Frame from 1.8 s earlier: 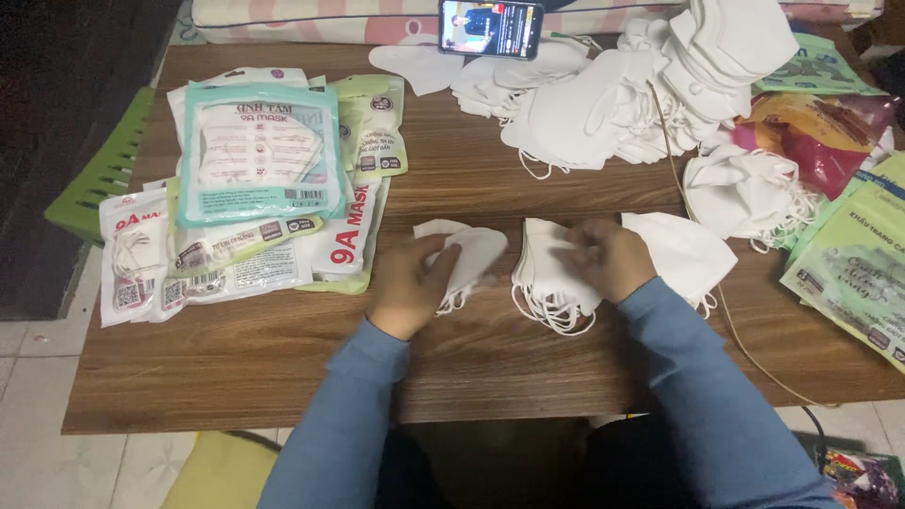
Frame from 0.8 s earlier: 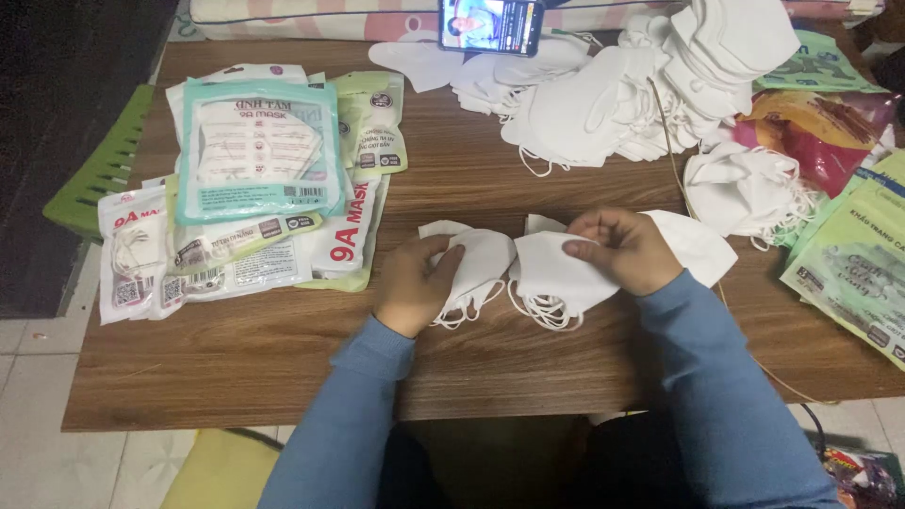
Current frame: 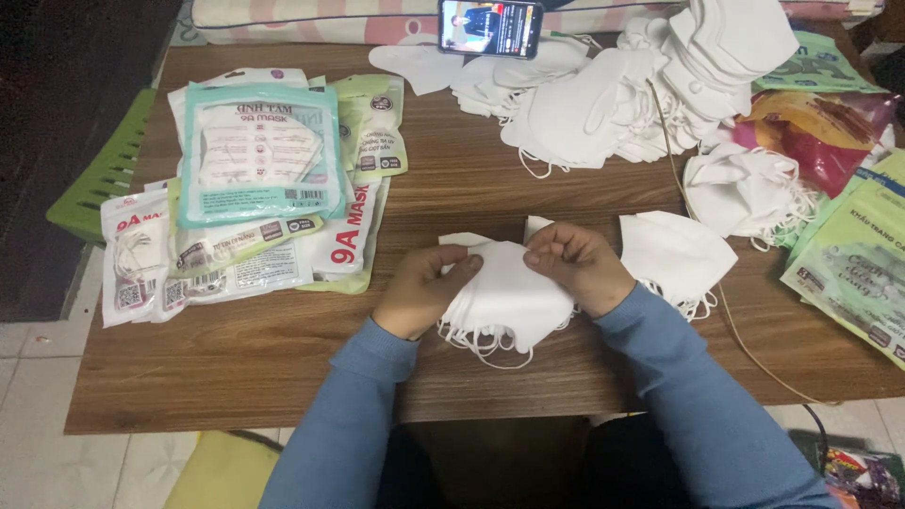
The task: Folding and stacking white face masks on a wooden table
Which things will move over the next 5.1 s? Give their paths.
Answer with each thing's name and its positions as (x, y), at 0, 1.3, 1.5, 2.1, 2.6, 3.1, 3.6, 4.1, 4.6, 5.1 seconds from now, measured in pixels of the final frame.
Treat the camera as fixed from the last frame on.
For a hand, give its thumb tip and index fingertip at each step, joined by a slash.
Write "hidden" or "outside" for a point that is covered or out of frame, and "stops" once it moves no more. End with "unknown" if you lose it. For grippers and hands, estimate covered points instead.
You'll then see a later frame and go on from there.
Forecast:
stack of white face masks: (488, 294) (472, 271) (472, 270) (470, 278) (494, 301) (490, 292) (475, 269) (478, 271) (473, 274) (471, 281)
white face mask: hidden (551, 269) (552, 266) (545, 280) (520, 304) (506, 290) hidden hidden hidden hidden
left hand: (481, 262)/(489, 262) (458, 247)/(457, 244) (457, 245)/(458, 242) (463, 251)/(467, 248) (483, 266)/(483, 265) (470, 260)/(473, 260) (458, 247)/(456, 241) (456, 247)/(458, 246) (457, 248)/(457, 246) (463, 254)/(467, 254)
right hand: (527, 258)/(527, 251) (551, 271)/(557, 249) (555, 266)/(560, 244) (547, 254)/(544, 251) (513, 276)/(512, 274) (517, 273)/(514, 261) (551, 270)/(560, 238) (556, 265)/(555, 244) (571, 246)/(570, 237) (546, 254)/(546, 247)

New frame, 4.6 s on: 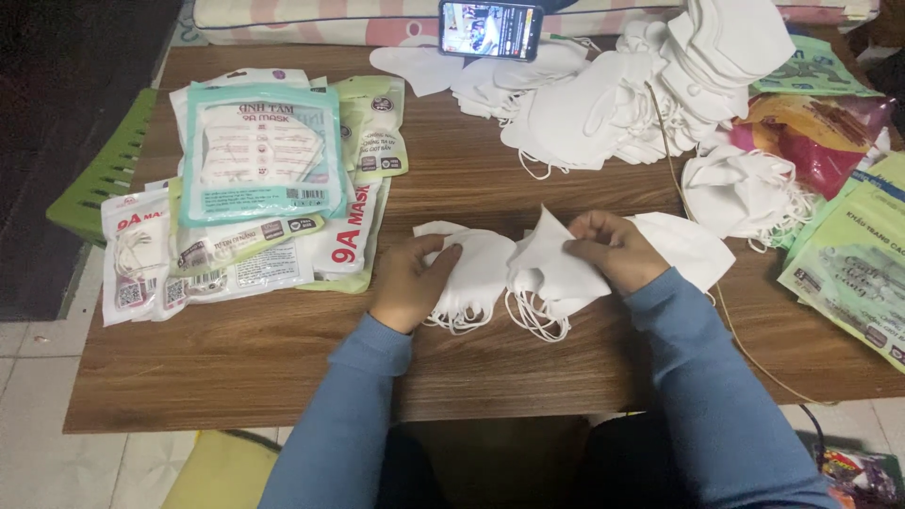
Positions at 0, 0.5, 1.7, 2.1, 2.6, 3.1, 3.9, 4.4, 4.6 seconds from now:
stack of white face masks: (474, 274) (471, 281) (473, 260) (479, 262) (485, 269) (482, 274) (496, 298) (481, 272) (485, 276)
white face mask: hidden hidden (552, 276) (552, 276) (560, 270) (568, 254) (521, 298) hidden hidden
left hand: (458, 248)/(458, 246) (464, 254)/(467, 254) (455, 244)/(447, 238) (443, 238)/(445, 233) (456, 248)/(453, 247) (465, 247)/(448, 245) (491, 271)/(485, 264) (465, 246)/(460, 243) (465, 247)/(461, 247)
right hand: (571, 247)/(570, 238) (546, 255)/(546, 247) (556, 249)/(558, 238) (550, 273)/(563, 240) (564, 257)/(568, 236) (572, 240)/(579, 228) (511, 278)/(515, 270) (550, 261)/(562, 232) (549, 266)/(559, 242)

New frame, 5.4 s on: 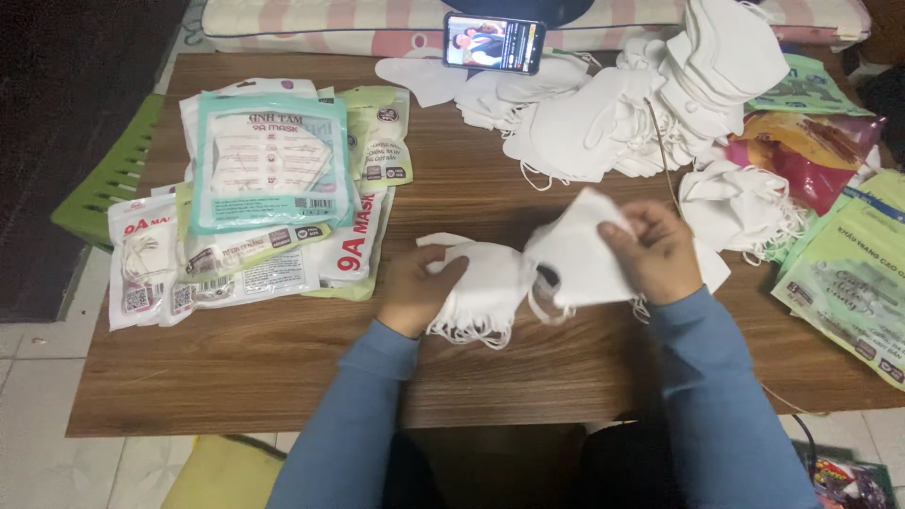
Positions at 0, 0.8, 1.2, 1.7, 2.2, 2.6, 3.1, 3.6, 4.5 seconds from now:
stack of white face masks: (485, 287) (494, 306) (503, 307) (498, 299) (512, 310) (531, 307) (529, 275) (428, 226) (445, 250)
white face mask: (583, 252) (529, 312) (524, 305) (541, 305) (533, 310) hidden hidden hidden hidden
small stack of white face masks: hidden hidden hidden hidden hidden hidden hidden (494, 206) (497, 225)
left hand: (468, 259)/(461, 256) (491, 269)/(488, 271) (496, 267)/(491, 270) (478, 260)/(476, 261) (502, 280)/(491, 272) (501, 271)/(491, 269) (503, 258)/(494, 241) (372, 215)/(350, 188) (418, 245)/(415, 225)
right hand: (598, 228)/(611, 209) (520, 281)/(521, 268) (519, 272)/(523, 261) (541, 271)/(543, 261) (522, 275)/(525, 267) (580, 222)/(580, 221) (584, 234)/(587, 234) (463, 299)/(466, 275) (512, 277)/(530, 246)

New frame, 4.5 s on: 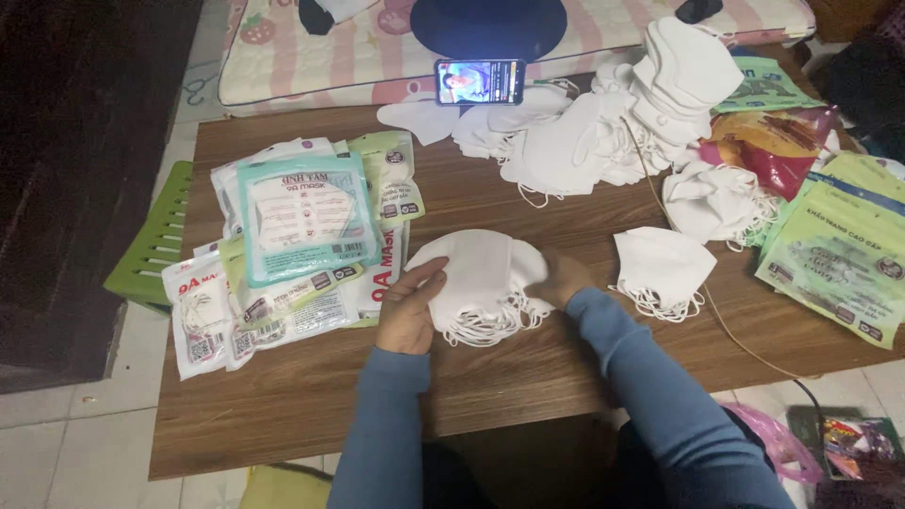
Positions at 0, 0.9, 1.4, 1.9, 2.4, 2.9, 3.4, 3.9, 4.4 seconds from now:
stack of white face masks: (467, 276) (511, 286) (515, 289) (511, 289) (532, 309) (528, 306) (524, 305) (519, 304) (516, 309)
small stack of white face masks: (526, 269) (678, 217) (662, 195) stops
white face mask: hidden hidden (614, 252) (580, 286) (541, 309) hidden hidden hidden hidden
white face mask: hidden hidden hidden hidden hidden (613, 262) (609, 264) (621, 263) (556, 308)
left hand: (443, 275)/(437, 257) (492, 277)/(489, 265) (495, 279)/(492, 269) (507, 277)/(501, 270) (509, 292)/(506, 291) (501, 289)/(496, 290) (499, 289)/(495, 289) (491, 286)/(489, 287) (503, 287)/(501, 288)
right hand: (525, 290)/(536, 259) (608, 259)/(630, 232) (620, 256)/(631, 238) (585, 270)/(581, 265) (558, 275)/(564, 267) (635, 256)/(633, 237) (620, 246)/(620, 241) (633, 235)/(637, 231) (561, 278)/(560, 270)

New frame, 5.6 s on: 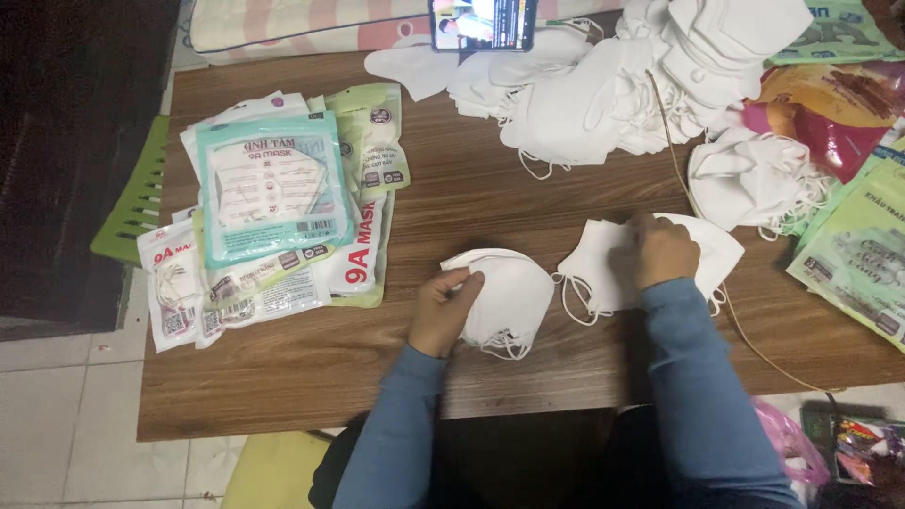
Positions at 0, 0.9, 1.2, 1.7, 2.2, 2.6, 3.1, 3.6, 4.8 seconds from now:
stack of white face masks: (505, 296) (506, 303) (521, 311) (513, 309) (505, 302) (520, 316) (523, 321) (513, 300) (504, 297)
small stack of white face masks: (601, 263) (544, 305) hidden hidden hidden hidden hidden hidden hidden
white face mask: (711, 252) (711, 252) (711, 252) (711, 252) (711, 252) (711, 252) (711, 252) (662, 251) (555, 297)
left hand: (479, 275)/(479, 272) (489, 280)/(490, 276) (500, 284)/(503, 281) (491, 280)/(501, 274) (483, 273)/(487, 271) (496, 282)/(497, 278) (515, 293)/(514, 287) (482, 276)/(481, 275) (494, 263)/(501, 260)
right hand: (628, 243)/(641, 231) (546, 274)/(547, 264) (532, 277)/(534, 269) (506, 294)/(508, 256) (520, 273)/(521, 265) (522, 286)/(523, 276) (517, 288)/(518, 279) (667, 253)/(669, 226) (549, 281)/(552, 272)

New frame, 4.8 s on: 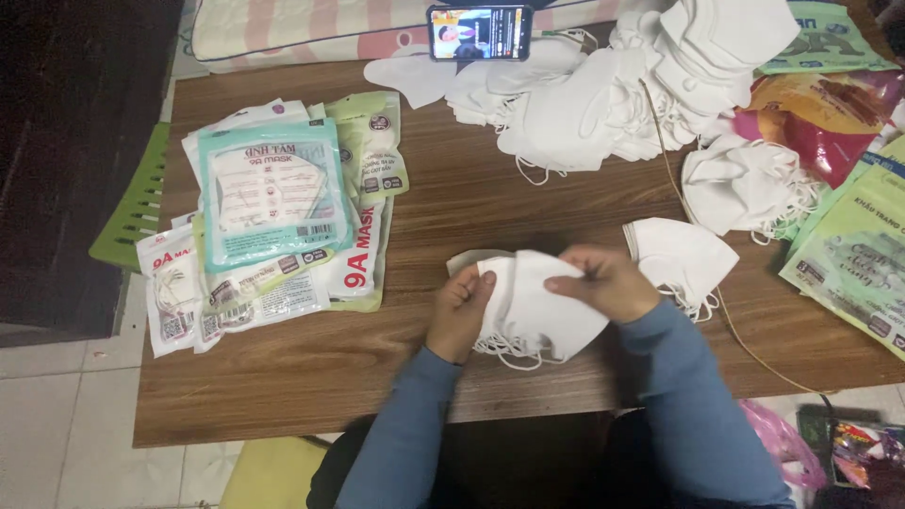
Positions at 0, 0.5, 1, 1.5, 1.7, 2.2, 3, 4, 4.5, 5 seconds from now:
stack of white face masks: (503, 303) (526, 313) (455, 265) (442, 263) (465, 274) (479, 282) (472, 284) (490, 289) stops
white face mask: (556, 301) (542, 315) hidden hidden hidden hidden hidden hidden hidden hidden
thick stack of white face masks: hidden hidden (496, 309) (528, 269) (557, 261) stops
white face mask: hidden hidden hidden hidden hidden (577, 248) (546, 291) (497, 288) hidden hidden
left hand: (493, 270)/(500, 266) (505, 279)/(515, 272) (406, 252)/(403, 241) (413, 262)/(396, 238) (438, 272)/(427, 248) (459, 274)/(459, 256) (478, 267)/(475, 259) (462, 266)/(461, 271) stops
right hand: (548, 287)/(550, 278) (523, 300)/(529, 292) (523, 266)/(521, 253) (508, 298)/(510, 283) (549, 270)/(557, 262) (568, 253)/(588, 213) (549, 277)/(555, 263) (574, 265)/(595, 221) (570, 268)/(595, 214) (579, 261)/(598, 223)

